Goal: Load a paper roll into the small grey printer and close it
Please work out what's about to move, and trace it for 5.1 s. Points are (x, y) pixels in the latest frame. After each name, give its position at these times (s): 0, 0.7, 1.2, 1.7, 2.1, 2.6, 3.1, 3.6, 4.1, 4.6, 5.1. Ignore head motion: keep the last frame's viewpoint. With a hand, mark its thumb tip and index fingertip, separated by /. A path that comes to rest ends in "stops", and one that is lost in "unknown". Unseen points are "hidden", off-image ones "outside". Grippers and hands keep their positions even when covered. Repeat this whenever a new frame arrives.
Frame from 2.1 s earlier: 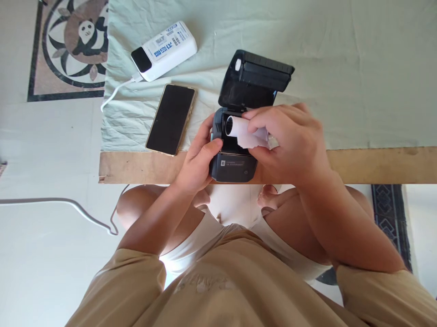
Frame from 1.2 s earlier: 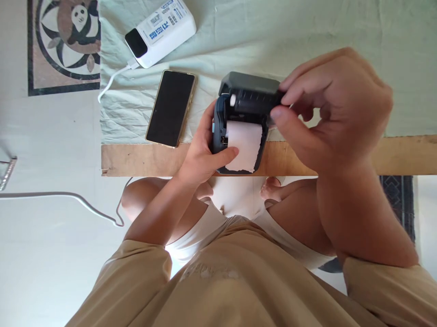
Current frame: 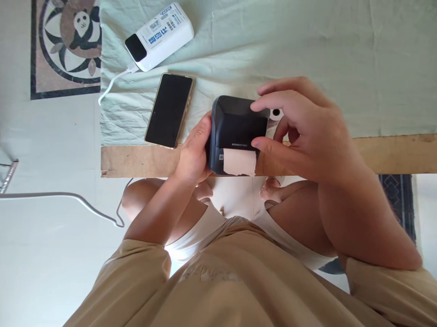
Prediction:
white paper roll with wide core: (240, 161) (239, 127) (247, 141) (361, 82) (332, 85) (342, 85) stops
white paper roll with narrow core: (274, 114) (274, 114) (274, 114) (274, 114) (274, 114) (274, 114) (277, 115) (314, 79) (242, 111) (246, 112) (237, 130)
left hand: (199, 104)/(226, 119) (205, 113)/(227, 118) (215, 121)/(233, 116) (201, 104)/(226, 114) (203, 108)/(222, 114) (206, 108)/(224, 114) (207, 106)/(224, 115) (213, 110)/(227, 118) (223, 122)/(226, 114) (222, 121)/(224, 112) (216, 119)/(225, 112)
right hand: (255, 143)/(244, 117) (284, 100)/(291, 109) (256, 148)/(243, 128) (324, 97)/(332, 85) (320, 109)/(339, 69) (259, 114)/(259, 105) (268, 125)/(257, 99) (298, 109)/(300, 48) (252, 118)/(242, 118) (258, 122)/(243, 117) (255, 135)/(251, 149)

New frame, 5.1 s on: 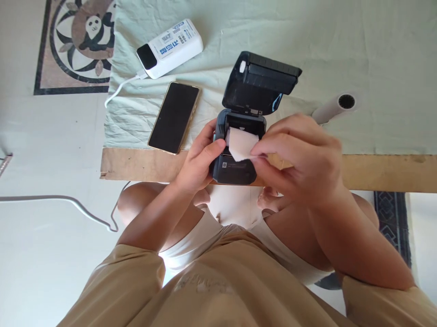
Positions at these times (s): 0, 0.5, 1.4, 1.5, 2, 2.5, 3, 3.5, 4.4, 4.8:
white paper roll with wide core: (335, 109) (335, 109) (335, 109) (335, 109) (335, 109) (335, 109) (335, 109) (335, 109) (353, 98) (261, 129)
white paper roll with narrow core: (242, 143) (244, 150) (236, 175) (237, 175) (237, 174) (247, 142) (271, 140) (300, 114) (297, 120) (297, 120)
left hand: (222, 131)/(229, 123) (238, 156)/(230, 119) (222, 143)/(234, 128) (221, 136)/(234, 129) (217, 120)/(226, 132) (224, 128)/(237, 127) (221, 131)/(228, 116) (220, 126)/(229, 117) (223, 126)/(233, 119) (228, 139)/(233, 121)
right hand: (259, 148)/(254, 161) (291, 119)/(296, 79) (240, 161)/(239, 115) (241, 159)/(241, 114) (247, 166)/(243, 120) (266, 123)/(267, 127) (277, 144)/(281, 119) (276, 126)/(283, 112) (329, 105)/(373, 58) (272, 137)/(256, 120)

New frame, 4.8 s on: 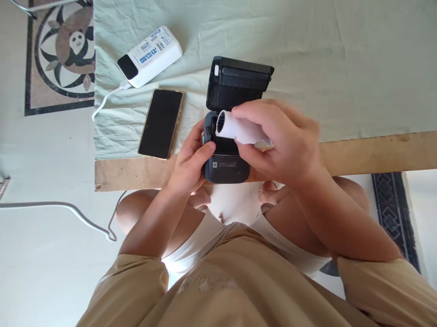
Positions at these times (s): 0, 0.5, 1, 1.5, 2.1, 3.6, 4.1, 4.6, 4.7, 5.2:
white paper roll with wide core: (239, 128) (225, 144) (230, 150) (227, 171) (229, 178) (225, 172) (223, 171) (219, 164) (226, 144) (234, 143)
left hand: (212, 140)/(217, 123) (209, 145)/(217, 122) (221, 175)/(217, 121) (214, 169)/(214, 122) (186, 153)/(201, 119) unknown
right hand: (253, 134)/(234, 119) (237, 143)/(232, 158) (250, 129)/(247, 102) (235, 157)/(234, 148) (230, 163)/(229, 117) (226, 156)/(227, 115) (222, 149)/(229, 100) (227, 149)/(233, 113) (241, 125)/(254, 109) (243, 142)/(237, 144)

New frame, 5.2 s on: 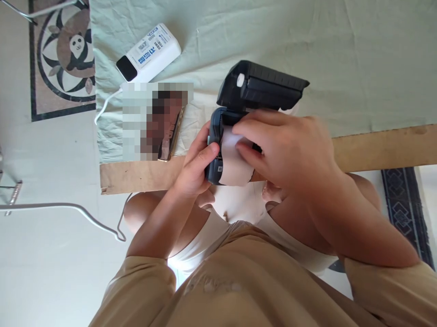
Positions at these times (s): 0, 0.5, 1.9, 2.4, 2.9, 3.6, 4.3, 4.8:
small grey printer: (238, 140) (222, 136) (226, 136) (226, 142) (223, 136) (226, 139) (227, 145) (230, 143)
white paper roll with wide core: (237, 143) (400, 54) hidden (331, 88) stops
white paper roll with narrow core: (281, 111) (281, 111) (307, 86) (234, 129) (221, 144) (228, 159) (229, 172) (230, 168)
left hand: (214, 134)/(225, 130) (198, 119)/(217, 126) (203, 121)/(220, 131) (210, 128)/(218, 128) (215, 137)/(212, 138) (227, 154)/(212, 117) (218, 139)/(216, 125) (200, 121)/(217, 132)
right hand: (246, 141)/(240, 143) (382, 55)/(366, 49) (293, 92)/(294, 64) (235, 129)/(232, 134) (215, 163)/(224, 174) (238, 146)/(232, 130) (234, 146)/(232, 97) (242, 150)/(236, 124)

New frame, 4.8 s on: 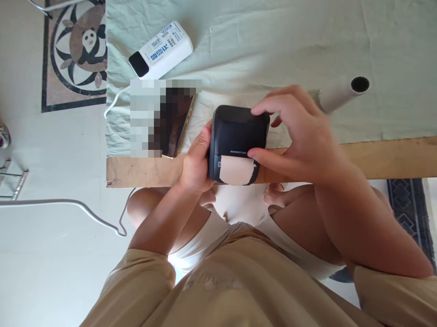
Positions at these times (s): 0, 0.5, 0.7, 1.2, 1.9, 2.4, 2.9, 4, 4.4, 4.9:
white paper roll with wide core: (343, 94) (343, 94) (343, 94) (343, 94) (343, 94) (335, 91) (383, 75) (246, 149) (240, 145) (236, 163)
white paper roll with narrow core: (236, 169) (244, 143) (245, 142) (259, 151) (291, 110) (296, 111) stops
left hand: (210, 120)/(226, 133) (223, 128)/(234, 128) (224, 129)/(234, 131) (229, 129)/(236, 133) (212, 118)/(228, 130) (214, 120)/(229, 128) (221, 123)/(230, 129) (225, 131)/(231, 129) (236, 147)/(226, 122) (234, 152)/(220, 116)
right hand: (250, 152)/(247, 125) (284, 104)/(305, 114) (269, 122)/(278, 133) (265, 157)/(265, 138) (279, 125)/(284, 103) (318, 112)/(331, 77) (359, 84)/(378, 38) (251, 153)/(249, 166) (254, 152)/(256, 148) (251, 143)/(249, 140)

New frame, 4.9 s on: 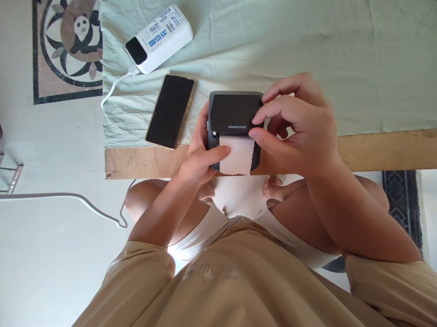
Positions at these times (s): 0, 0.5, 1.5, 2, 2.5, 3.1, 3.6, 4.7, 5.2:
small grey printer: (235, 130) (238, 135) (241, 129) (247, 131) (241, 128) (244, 130) (244, 128) (242, 131) (238, 127)
white paper roll with wide core: (236, 152) (236, 165) (238, 141) (248, 139) (405, 54) (354, 72) stops
white paper roll with narrow core: (299, 97) (299, 97) (299, 97) (299, 97) (299, 97) (299, 97) (312, 83) (255, 115) (235, 132)
left hand: (234, 140)/(220, 104) (227, 129)/(228, 128) (214, 107)/(230, 123) (227, 114)/(242, 115) (221, 109)/(233, 116) (222, 106)/(234, 116) (221, 105)/(231, 114) (233, 121)/(232, 110) (230, 131)/(230, 117)
right hand: (252, 131)/(250, 127) (241, 151)/(241, 100) (260, 118)/(271, 105) (257, 138)/(250, 134) (402, 38)/(376, 12) (365, 74)/(375, 25) (296, 100)/(310, 52) (260, 119)/(247, 123) (230, 155)/(238, 161)

